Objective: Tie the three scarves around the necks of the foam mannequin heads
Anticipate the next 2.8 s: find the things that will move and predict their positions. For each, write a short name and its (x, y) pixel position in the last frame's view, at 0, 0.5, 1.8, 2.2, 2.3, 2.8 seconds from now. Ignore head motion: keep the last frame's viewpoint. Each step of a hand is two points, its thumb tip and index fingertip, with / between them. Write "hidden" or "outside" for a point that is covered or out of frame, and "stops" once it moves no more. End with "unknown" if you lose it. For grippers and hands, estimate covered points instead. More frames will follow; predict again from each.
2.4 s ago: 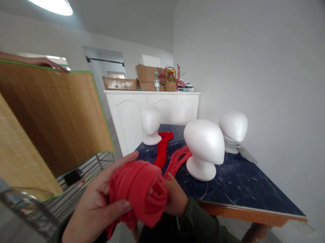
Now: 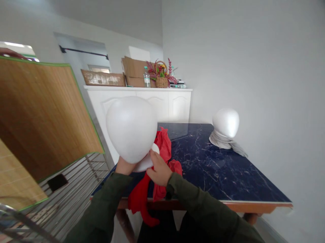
grey scarf: (226, 143) (226, 143) (225, 140) (223, 140) (223, 142) (229, 175)
white foam mannequin head: (133, 135) (129, 144) (135, 137) stops
white foam mannequin head: (225, 127) (225, 127) (225, 127) (225, 126) (227, 127) (207, 148)
left hand: (144, 150)/(141, 142) (137, 158)/(130, 149) (153, 170)/(138, 156) (178, 192)/(173, 170) (180, 192)/(174, 171) (207, 193)/(206, 176)
right hand: (150, 169)/(147, 147) (140, 171)/(140, 153) (223, 145)/(231, 138) (227, 141)/(227, 143) (227, 143)/(227, 144) (215, 173)/(215, 169)

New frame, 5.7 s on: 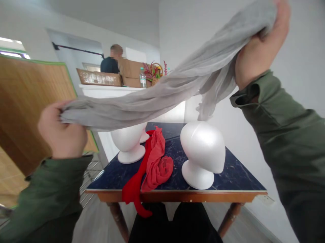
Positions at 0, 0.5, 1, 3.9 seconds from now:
grey scarf: (170, 91) (106, 194) (162, 163) (163, 168)
right hand: (263, 31)/(231, 52) outside (159, 163)/(161, 155) (186, 173)/(184, 167)

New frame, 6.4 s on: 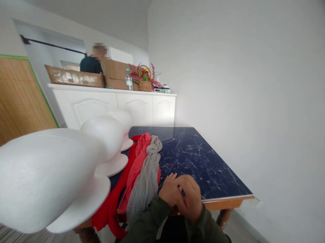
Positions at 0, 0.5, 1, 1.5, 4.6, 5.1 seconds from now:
grey scarf: (146, 179) (146, 179) (146, 179) (146, 179) (146, 179) (153, 175)
white foam mannequin head: (51, 179) (51, 179) (51, 179) (51, 179) (187, 138) (186, 139)
left hand: (180, 186)/(181, 178) (179, 187)/(181, 177) (178, 187)/(180, 177) (178, 188)/(179, 178) (173, 154)/(168, 143) unknown

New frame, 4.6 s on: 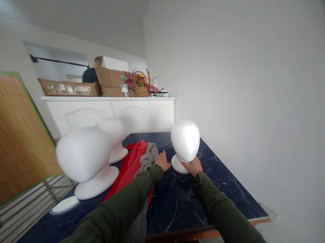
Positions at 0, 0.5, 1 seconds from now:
grey scarf: (145, 169) (144, 178) (141, 195)
right hand: (183, 162)/(189, 153) (183, 164)/(191, 153) (181, 176)/(191, 164)

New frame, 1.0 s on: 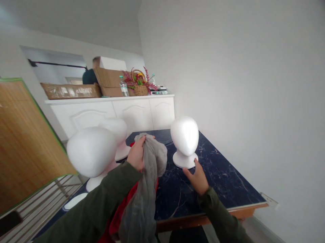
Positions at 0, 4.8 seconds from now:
grey scarf: (146, 186) (179, 174)
right hand: (182, 169)/(192, 157) (197, 171)/(198, 172)

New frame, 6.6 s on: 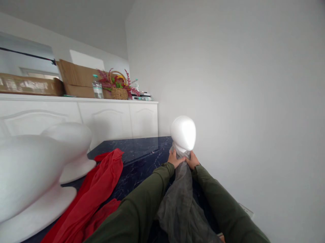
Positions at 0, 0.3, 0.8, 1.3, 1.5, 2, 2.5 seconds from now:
grey scarf: (182, 192) (180, 188) (182, 174) (184, 156) (184, 156) (184, 156) (180, 154)
left hand: (185, 159)/(175, 149) (181, 159)/(175, 151) (170, 155)/(171, 154) unknown
right hand: (184, 157)/(187, 148) (185, 155)/(186, 148) (174, 209)/(170, 192) (194, 184)/(192, 179) (182, 190)/(181, 184) (188, 163)/(190, 152) (185, 159)/(188, 153)

